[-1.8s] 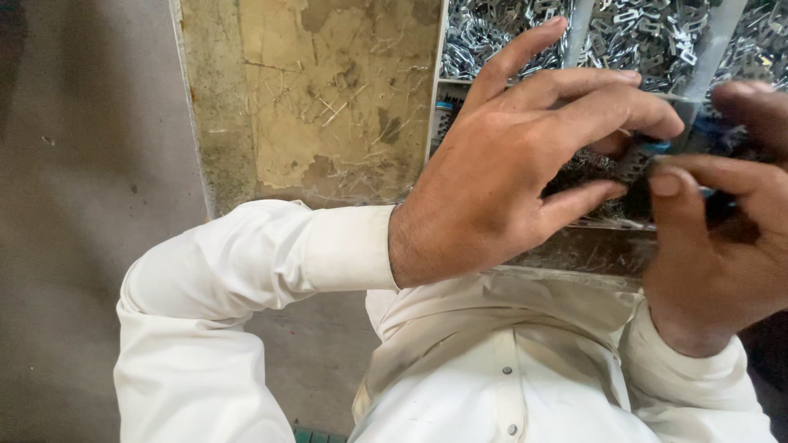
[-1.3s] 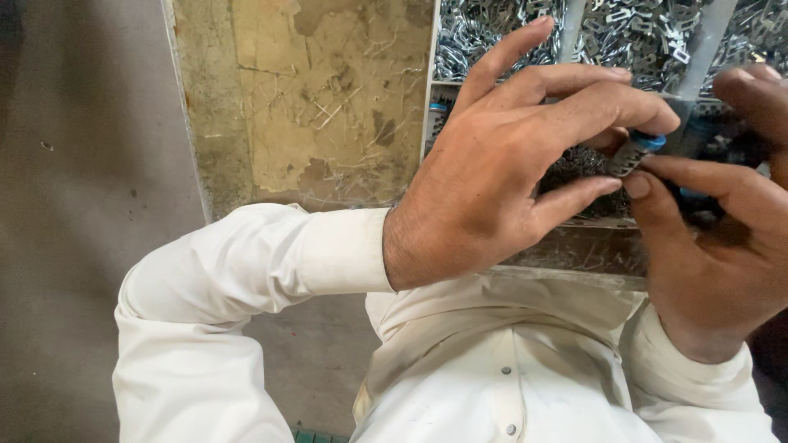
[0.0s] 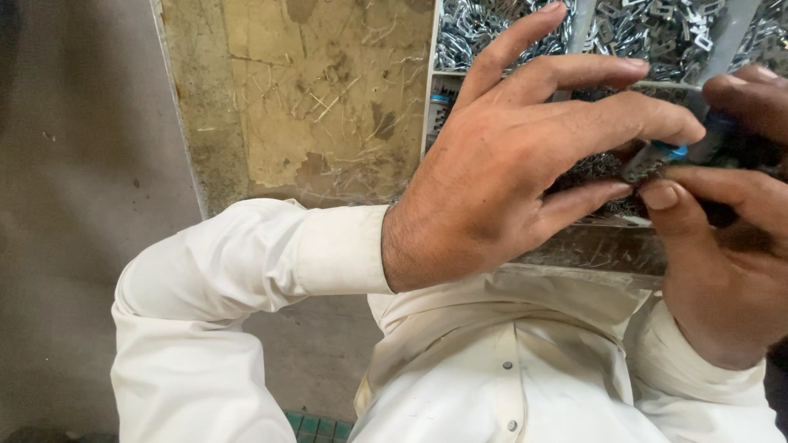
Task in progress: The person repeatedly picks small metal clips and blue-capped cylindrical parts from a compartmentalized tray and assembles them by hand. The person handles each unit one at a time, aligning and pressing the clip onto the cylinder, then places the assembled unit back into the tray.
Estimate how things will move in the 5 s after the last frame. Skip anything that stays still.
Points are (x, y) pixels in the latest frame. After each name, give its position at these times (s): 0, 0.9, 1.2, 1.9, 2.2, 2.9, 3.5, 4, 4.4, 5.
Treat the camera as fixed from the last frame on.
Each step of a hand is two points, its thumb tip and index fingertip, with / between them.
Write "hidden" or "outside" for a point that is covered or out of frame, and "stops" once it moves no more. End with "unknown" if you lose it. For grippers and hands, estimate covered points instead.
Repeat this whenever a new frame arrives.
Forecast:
blue-capped grey lock cylinder: (653, 161) (650, 158) (649, 170) (645, 146) (643, 159) (646, 171) stops
left hand: (621, 185)/(685, 133) (623, 189)/(689, 132) (622, 205)/(674, 132) (623, 178)/(687, 112) (614, 192)/(673, 127) (624, 200)/(673, 137) (624, 209)/(666, 135) (625, 205)/(671, 131) (619, 195)/(676, 135) (620, 201)/(676, 133)
right hand: (634, 191)/(660, 180) (625, 198)/(660, 191) (683, 177)/(688, 181) (621, 194)/(658, 170) (658, 181)/(666, 175) (676, 176)/(679, 181) (674, 191)/(679, 182) (660, 188)/(673, 186) (639, 192)/(668, 189) (668, 185)/(674, 189)

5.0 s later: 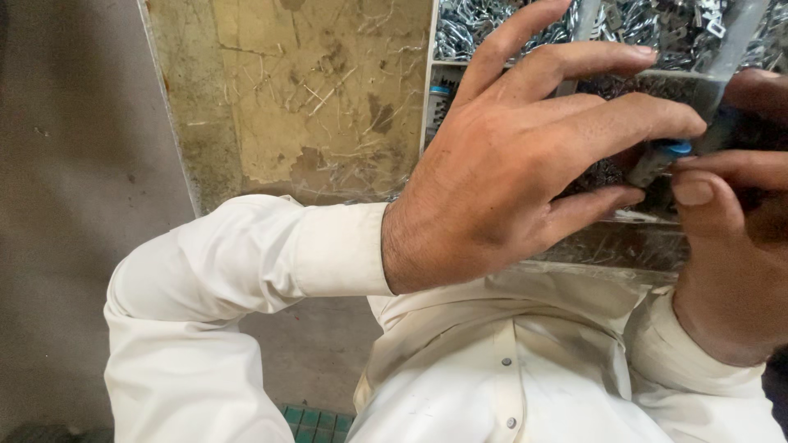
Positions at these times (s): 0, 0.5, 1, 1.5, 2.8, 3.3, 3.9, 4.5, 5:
blue-capped grey lock cylinder: (656, 162) (662, 155) (660, 165) (631, 111) (564, 329) (554, 324) (419, 263) (447, 265) (528, 297)
black-headed keys on a ring: hidden hidden hidden hidden hidden (749, 156) (726, 180) stops
small metal clip: hidden hidden hidden hidden hidden hidden hidden (473, 282) (545, 303)
left hand: (629, 196)/(691, 124) (636, 186)/(706, 110) (633, 206)/(687, 125) (599, 151)/(656, 67) (560, 356)/(572, 311) (551, 351)/(562, 306) (434, 288)/(419, 241) (457, 291)/(444, 242) (523, 320)/(530, 270)
right hand: (676, 178)/(682, 182) (679, 176)/(686, 186) (664, 188)/(682, 183) (752, 204)/(738, 183) unknown

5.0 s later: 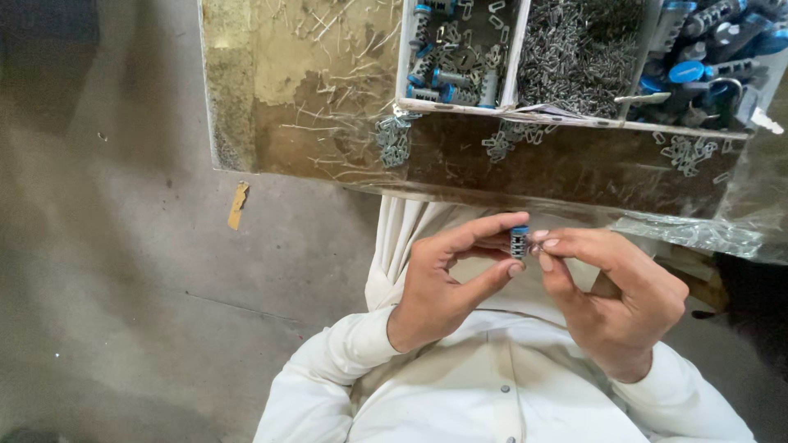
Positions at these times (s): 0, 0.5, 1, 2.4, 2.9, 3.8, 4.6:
blue-capped grey lock cylinder: (518, 241) (520, 244) (510, 237) (506, 231) (408, 206) (494, 230) (520, 236)
left hand: (515, 266)/(519, 212) (517, 270)/(526, 217) (511, 263)/(513, 214) (503, 256)/(505, 202) (416, 228)/(404, 184) (496, 258)/(490, 204) (522, 262)/(521, 210)
right hand: (541, 249)/(553, 233) (542, 246)/(546, 230) (570, 177)/(572, 144) (535, 233)/(533, 215) (446, 179)/(410, 137) (516, 231)/(526, 217) (583, 239)/(582, 218)

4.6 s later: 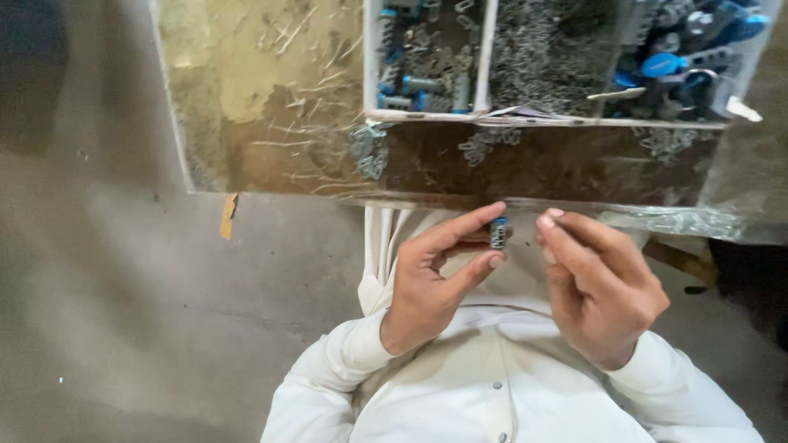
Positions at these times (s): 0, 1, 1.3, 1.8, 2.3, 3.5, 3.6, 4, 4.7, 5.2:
blue-capped grey lock cylinder: (497, 234) (523, 237) (521, 238) (473, 229) (386, 214) (473, 231) (476, 233) (480, 233) (489, 230) (490, 230)
small metal clip: hidden hidden hidden hidden (412, 157) (490, 239) (487, 243) hidden hidden hidden
left hand: (500, 261)/(497, 207) (521, 265)/(522, 211) (519, 266)/(522, 212) (473, 255)/(470, 204) (398, 237)/(382, 193) (477, 259)/(473, 204) (480, 260)/(477, 204) (483, 262)/(480, 206) (488, 259)/(488, 205) (492, 258)/(490, 204)
right hand: (560, 234)/(556, 214) (552, 248)/(564, 234) (536, 250)/(548, 235) (502, 232)/(491, 209) (431, 187)/(416, 157) (496, 246)/(505, 234) (493, 244)/(499, 232) (515, 236)/(509, 220) (519, 235)/(532, 225) (508, 245)/(518, 233)

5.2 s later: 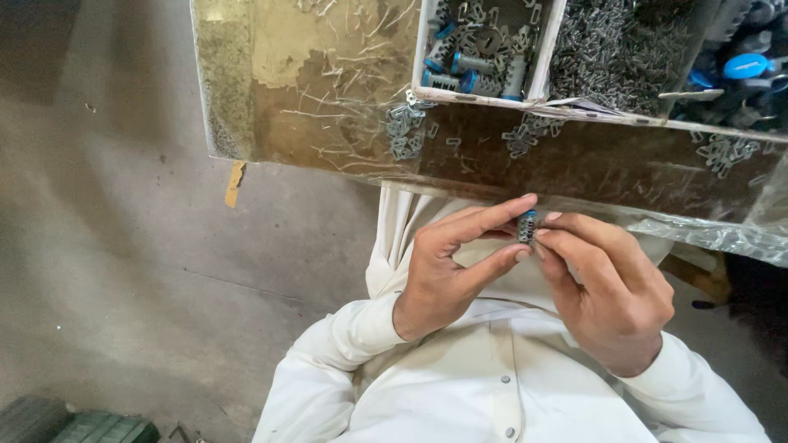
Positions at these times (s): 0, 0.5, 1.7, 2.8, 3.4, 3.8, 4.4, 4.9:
blue-capped grey lock cylinder: (526, 226) (526, 221) (519, 257) hidden (439, 31) stops
blue-capped grey lock cylinder: hidden hidden hidden hidden (587, 140) (605, 188) outside outside
black-headed keys on a ring: (736, 103) (736, 103) (600, 264) hidden hidden hidden hidden hidden
left hand: (522, 256)/(528, 199) (522, 253)/(528, 195) (518, 279)/(524, 250) outside (585, 170)/(600, 109) (590, 219)/(611, 146) outside (626, 12)/outside
right hand: (541, 244)/(554, 233) (558, 236)/(557, 215) (606, 251)/(593, 236) (650, 247)/(657, 192) (625, 214)/(663, 170) (634, 169)/(658, 146) (655, 43)/outside (670, 52)/(699, 21)

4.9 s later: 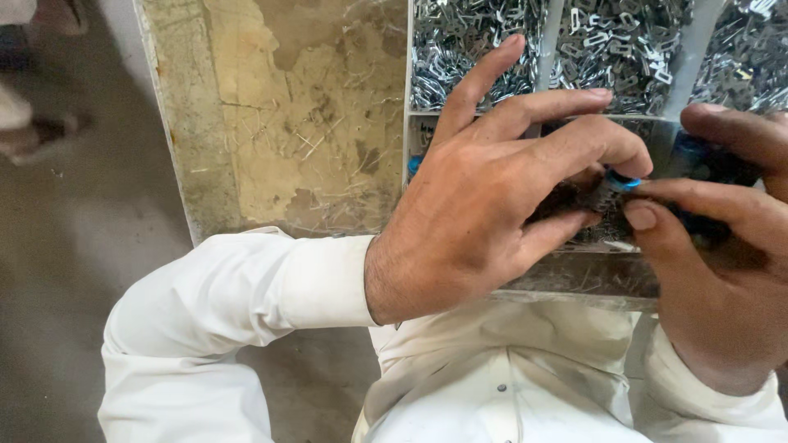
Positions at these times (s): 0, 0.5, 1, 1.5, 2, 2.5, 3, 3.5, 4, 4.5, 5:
left hand: (586, 225)/(633, 165) (592, 221)/(634, 160) (597, 228)/(635, 167) (596, 227)/(631, 167) (605, 220)/(645, 160) (598, 222)/(638, 167) (600, 224)/(637, 166) (598, 218)/(649, 175) (596, 218)/(642, 169) stops
right hand: (625, 213)/(649, 201) (608, 224)/(636, 203) (619, 210)/(644, 192) (643, 212)/(657, 208) (628, 217)/(643, 197) (634, 215)/(654, 201) (632, 210)/(653, 198) (624, 212)/(659, 200) (621, 211)/(645, 199) (632, 219)/(648, 207) (627, 216)/(644, 207)

